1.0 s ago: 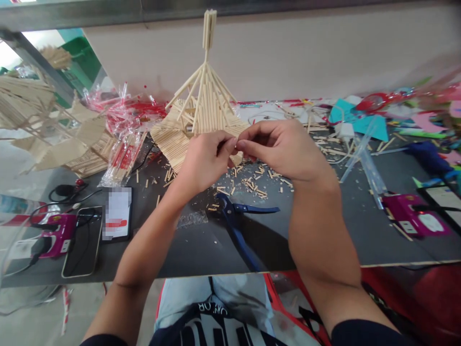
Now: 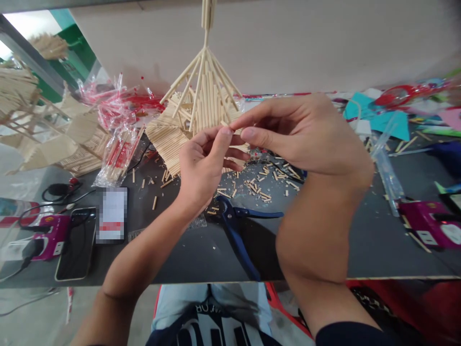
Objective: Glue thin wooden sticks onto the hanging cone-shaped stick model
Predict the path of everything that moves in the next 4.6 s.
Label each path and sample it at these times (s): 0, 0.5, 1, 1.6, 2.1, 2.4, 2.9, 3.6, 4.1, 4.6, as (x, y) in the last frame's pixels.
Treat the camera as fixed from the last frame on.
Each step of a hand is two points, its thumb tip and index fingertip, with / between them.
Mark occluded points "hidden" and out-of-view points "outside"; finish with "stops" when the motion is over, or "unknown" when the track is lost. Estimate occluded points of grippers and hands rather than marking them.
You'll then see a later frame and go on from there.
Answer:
short thin wooden stick: (231, 131) (242, 131) (232, 127) (228, 125) (228, 126) (228, 126) (228, 125) (226, 125) (224, 151) (219, 199)
left hand: (233, 125)/(238, 135) (247, 136)/(248, 143) (232, 130)/(236, 137) (228, 133)/(236, 138) (227, 131)/(233, 139) (227, 132)/(233, 138) (228, 131)/(233, 138) (227, 129)/(229, 136) (223, 155)/(229, 160) (220, 202)/(223, 204)
right hand: (238, 128)/(235, 125) (229, 118)/(231, 109) (227, 124)/(232, 115) (223, 127)/(231, 116) (223, 127)/(235, 119) (224, 127)/(238, 120) (222, 126)/(241, 120) (221, 126)/(240, 121) (252, 135)/(257, 135) (221, 202)/(216, 199)

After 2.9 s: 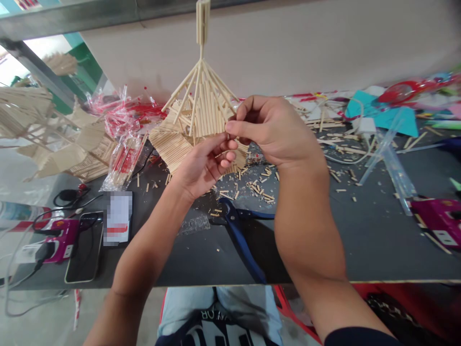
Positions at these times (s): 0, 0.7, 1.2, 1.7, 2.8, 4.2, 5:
short thin wooden stick: (227, 129) (225, 129) (223, 153) (221, 201) (223, 200) (226, 197) (223, 202)
left hand: (227, 134)/(232, 141) (226, 132)/(228, 138) (223, 157)/(228, 162) (222, 203)/(225, 205) (220, 204)/(225, 207) (227, 204)/(228, 200) (215, 201)/(223, 196)
right hand: (221, 130)/(240, 123) (221, 130)/(238, 124) (250, 138)/(254, 137) (223, 204)/(219, 201) (228, 202)/(225, 206) (228, 200)/(227, 195) (224, 207)/(223, 204)

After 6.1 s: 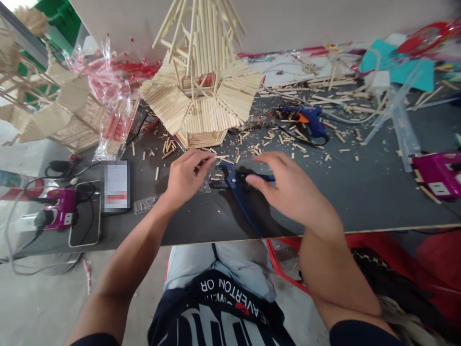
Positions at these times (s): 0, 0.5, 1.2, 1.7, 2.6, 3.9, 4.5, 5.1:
blue-handled cutting pliers: (241, 189) (248, 187) (239, 182) (232, 181) (229, 181) (227, 179) (226, 178) (222, 174)
right hand: (243, 180)/(250, 164) (256, 199)/(261, 184) (247, 197)/(234, 198) (238, 201)/(228, 197) (226, 207)/(226, 192) (229, 200)/(224, 190) (229, 197)/(224, 189) (224, 195)/(223, 186)

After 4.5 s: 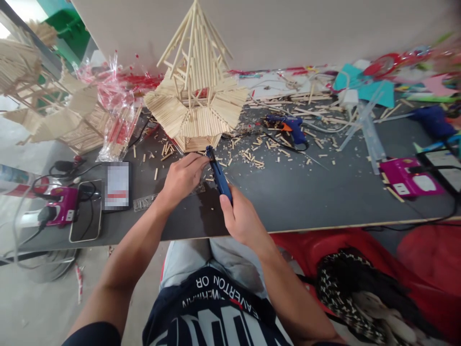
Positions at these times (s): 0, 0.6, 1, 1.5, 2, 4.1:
short thin wooden stick: hidden hidden hidden (218, 161) (235, 144) (157, 58)
blue-handled cutting pliers: (220, 178) (216, 175) (227, 177) (235, 186) (234, 178) (234, 178)
left hand: (203, 164)/(210, 161) (204, 163)/(209, 159) (202, 165)/(203, 167) (211, 163)/(211, 164) (233, 143)/(232, 145) (158, 56)/(143, 71)
right hand: (222, 195)/(218, 188) (218, 194)/(218, 187) (225, 194)/(225, 186) (234, 196)/(250, 179) (239, 178)/(238, 162) unknown

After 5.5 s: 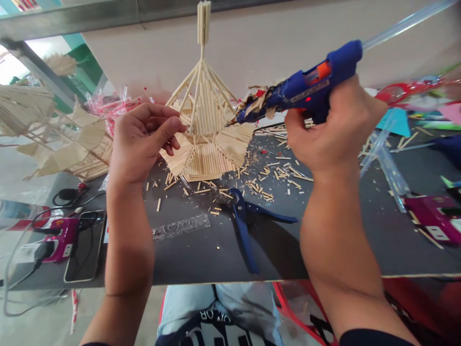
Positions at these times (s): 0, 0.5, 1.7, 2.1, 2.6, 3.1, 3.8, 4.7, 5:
short thin wooden stick: (185, 130) (186, 129) (194, 138) (218, 164) (216, 154) (213, 152) (228, 120) (225, 122) (224, 123)
blue hot glue gun: (306, 88) (304, 88) (327, 80) (294, 152) (301, 156) stops
left hand: (185, 121)/(178, 120) (186, 123)/(181, 120) (193, 139)/(189, 134) (220, 168)/(216, 164) (218, 160)/(218, 146) (216, 159)/(218, 151) (179, 128)/(173, 130) (186, 134)/(182, 134) (187, 134)/(183, 134)
right hand: (290, 116)/(308, 86) (291, 115)/(310, 76) (296, 110)/(311, 101) (289, 148)/(299, 150) (217, 162)/(215, 161) (216, 161)/(213, 161) (233, 126)/(227, 124) (231, 130)/(221, 125) (230, 130)/(222, 126)

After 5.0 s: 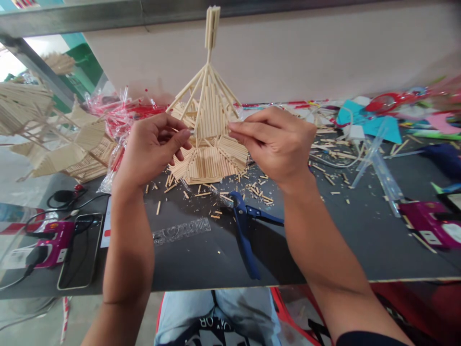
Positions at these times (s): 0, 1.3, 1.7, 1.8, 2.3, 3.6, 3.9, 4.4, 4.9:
left hand: (192, 136)/(188, 136) (187, 321)/(199, 257) outside unknown
right hand: (235, 133)/(226, 129) (229, 128)/(237, 125) (230, 127)/(234, 125) (230, 127)/(234, 124) (229, 128)/(235, 124) (224, 132)/(234, 127) (219, 141)/(233, 125) (221, 138)/(233, 124) (222, 135)/(233, 124)

